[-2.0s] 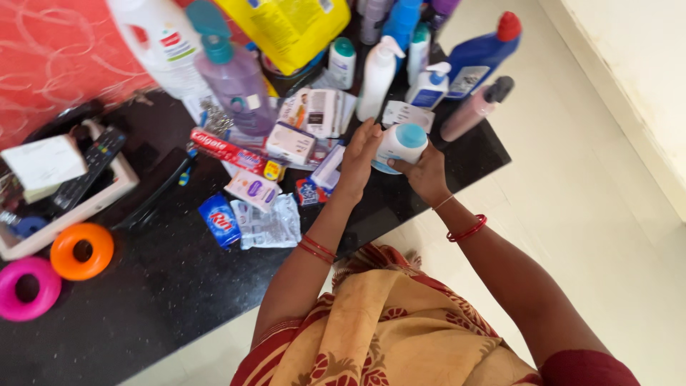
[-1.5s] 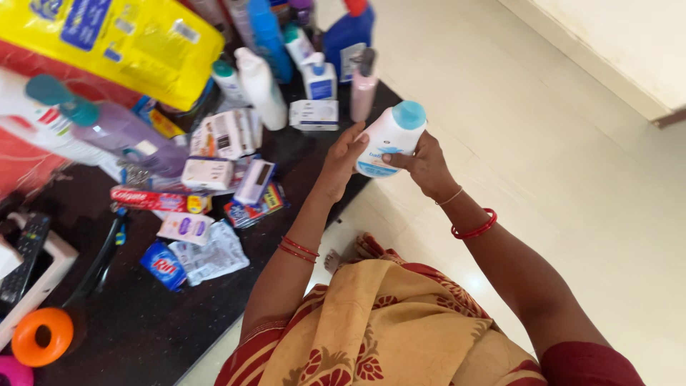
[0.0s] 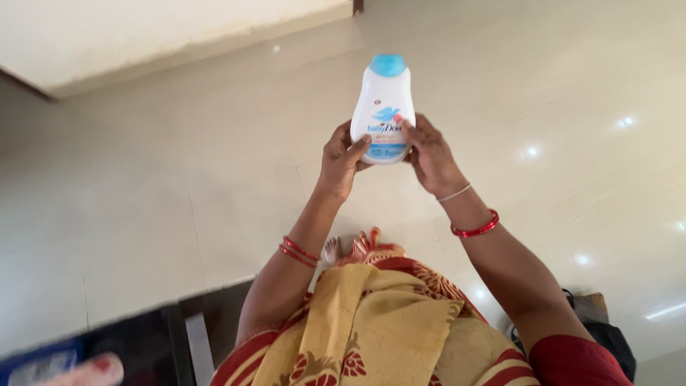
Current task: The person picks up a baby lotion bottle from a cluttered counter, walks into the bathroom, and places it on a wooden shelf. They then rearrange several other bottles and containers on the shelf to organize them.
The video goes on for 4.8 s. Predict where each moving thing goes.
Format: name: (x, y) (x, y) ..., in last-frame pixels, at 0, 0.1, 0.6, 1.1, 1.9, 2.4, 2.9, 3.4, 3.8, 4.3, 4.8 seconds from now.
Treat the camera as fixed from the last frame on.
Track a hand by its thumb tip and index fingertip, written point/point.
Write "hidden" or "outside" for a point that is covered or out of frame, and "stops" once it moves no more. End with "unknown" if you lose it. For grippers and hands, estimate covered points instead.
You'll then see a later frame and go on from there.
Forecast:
white Baby Dove bottle with blue cap: (384, 112) (377, 109) (374, 106) (378, 105) (377, 106) (368, 117) (366, 117) (368, 124) (360, 122) (362, 115) (366, 110)
left hand: (367, 135)/(363, 122) (361, 134)/(357, 122) (366, 139)/(353, 117) (376, 155)/(358, 109) (368, 146)/(355, 107) (359, 152)/(347, 120) (355, 154)/(344, 121) (364, 168)/(340, 122) (359, 166)/(333, 125) (358, 157)/(336, 117) (348, 146)/(345, 109)
right hand: (405, 120)/(393, 116) (398, 124)/(388, 116) (386, 148)/(387, 117) (386, 142)/(388, 114) (386, 137)/(387, 118) (380, 150)/(378, 126) (383, 156)/(378, 127) (380, 154)/(378, 131) (371, 149)/(370, 130) (374, 144)/(374, 121) (381, 143)/(378, 116)

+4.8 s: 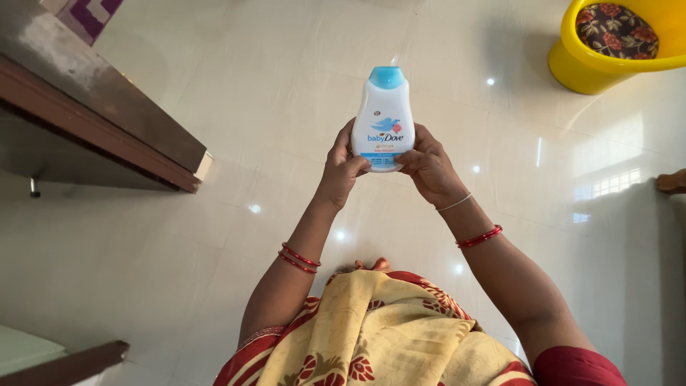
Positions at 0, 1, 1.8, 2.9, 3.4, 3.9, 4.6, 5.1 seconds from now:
white Baby Dove bottle with blue cap: (384, 121) (380, 120) (391, 221) (295, 151) (295, 117) (292, 109) (272, 71) (254, 60)
left hand: (366, 161)/(361, 119) (371, 160)/(357, 120) (366, 259)/(368, 210) (287, 186)/(278, 147) (289, 150)/(280, 118) (274, 126)/(280, 112) (250, 89)/(258, 75) (237, 79)/(243, 69)
right hand: (400, 156)/(397, 125) (387, 150)/(389, 124) (380, 247)/(403, 220) (298, 175)/(305, 157) (313, 112)/(306, 119) (296, 133)/(304, 111) (277, 64)/(286, 76) (257, 88)/(266, 60)

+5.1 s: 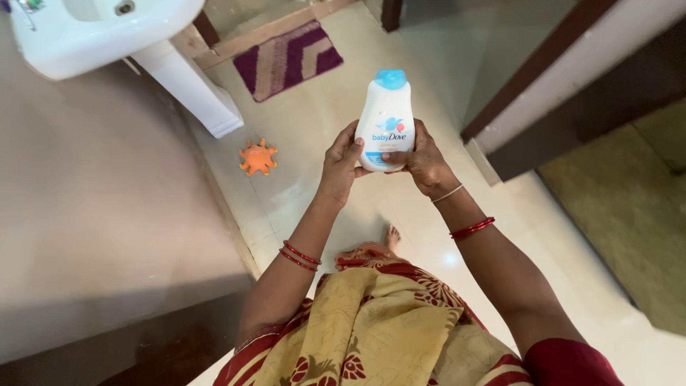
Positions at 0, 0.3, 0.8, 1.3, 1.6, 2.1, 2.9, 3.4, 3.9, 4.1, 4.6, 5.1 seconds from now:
white Baby Dove bottle with blue cap: (386, 122) (373, 99) (366, 89) (367, 63) (353, 51) (328, 47) (304, 11) (303, 9) outside outside outside outside
left hand: (360, 138)/(362, 122) (351, 118)/(350, 102) (347, 109)/(343, 95) (351, 84)/(346, 68) (338, 71)/(332, 55) (315, 71)/(306, 55) (295, 32)/(284, 21) (294, 29)/(282, 20) outside outside (259, 3)/outside outside
right hand: (382, 156)/(394, 124) (412, 85)/(377, 102) (385, 83)/(372, 92) (371, 84)/(377, 67) (358, 74)/(363, 58) (336, 62)/(337, 55) outside/(310, 13) (321, 2)/(312, 11) outside outside outside outside

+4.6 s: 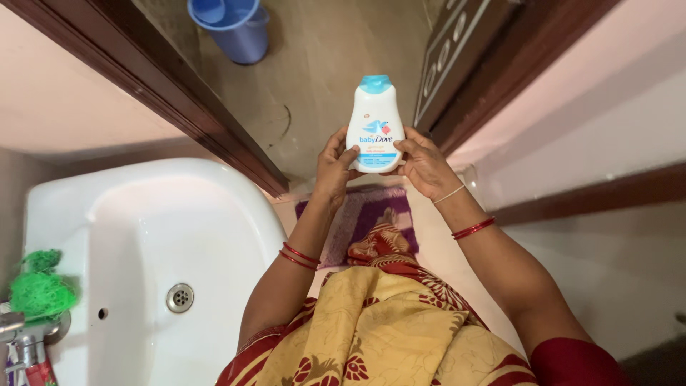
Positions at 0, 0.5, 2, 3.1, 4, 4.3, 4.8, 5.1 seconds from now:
white Baby Dove bottle with blue cap: (375, 125) (350, 59) outside outside outside outside outside outside
left hand: (357, 148)/(350, 128) (332, 82)/(326, 67) outside outside outside outside outside outside
right hand: (396, 140)/(386, 127) (366, 80)/(363, 62) outside outside outside outside outside outside

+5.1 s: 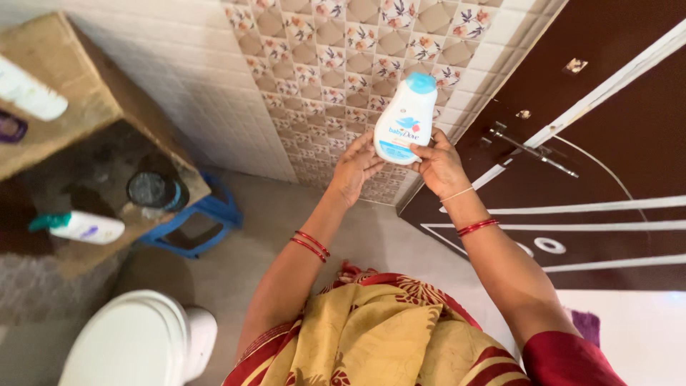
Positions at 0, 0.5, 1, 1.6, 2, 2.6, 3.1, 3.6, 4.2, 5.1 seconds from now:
white Baby Dove bottle with blue cap: (406, 120) (362, 140) (325, 202) (277, 249) (266, 235) (274, 227) (239, 234) (185, 259) (125, 257) (108, 235)
left hand: (372, 147)/(375, 133) (325, 154)/(336, 143) (294, 207)/(307, 196) (245, 247)/(264, 235) (242, 229)/(260, 220) (255, 230)/(266, 216) (220, 238)/(228, 219) (172, 259)/(175, 240) (114, 263)/(111, 241) (59, 249)/(44, 238)
right hand: (413, 146)/(418, 130) (358, 165)/(369, 151) (312, 226)/(329, 212) (257, 276)/(280, 261) (246, 255)/(268, 245) (261, 241)/(275, 233) (230, 250)/(240, 239) (174, 273)/(185, 258) (118, 269)/(128, 256) (100, 246)/(113, 235)

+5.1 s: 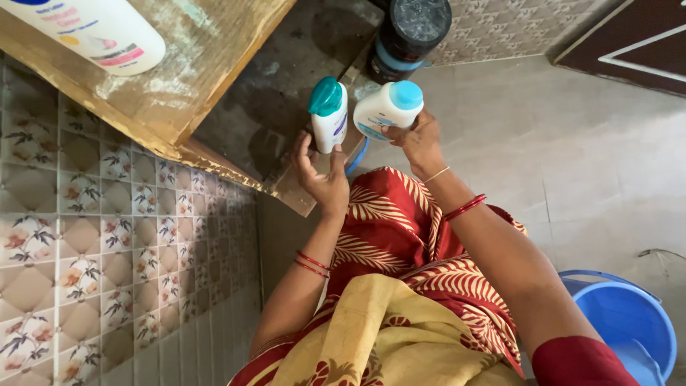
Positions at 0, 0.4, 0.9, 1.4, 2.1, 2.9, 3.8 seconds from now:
white Baby Dove bottle with blue cap: (386, 110) (381, 109) (372, 104) (341, 76) (305, 73) stops
white Himalaya bottle with teal pump: (329, 117) (329, 116) (317, 113) (281, 84) (278, 108) (260, 90) (244, 90)
left hand: (337, 147)/(310, 136) (344, 135)/(313, 126) (337, 129)/(318, 121) (304, 101)/(279, 92) (275, 118)/(260, 109) (303, 141)/(274, 126) (274, 120)/(267, 112)
right hand: (383, 130)/(392, 109) (378, 127)/(387, 105) (372, 121)/(378, 100) (342, 95)/(348, 68) (313, 79)/(308, 52) (340, 113)/(330, 96) (277, 109)/(270, 101)

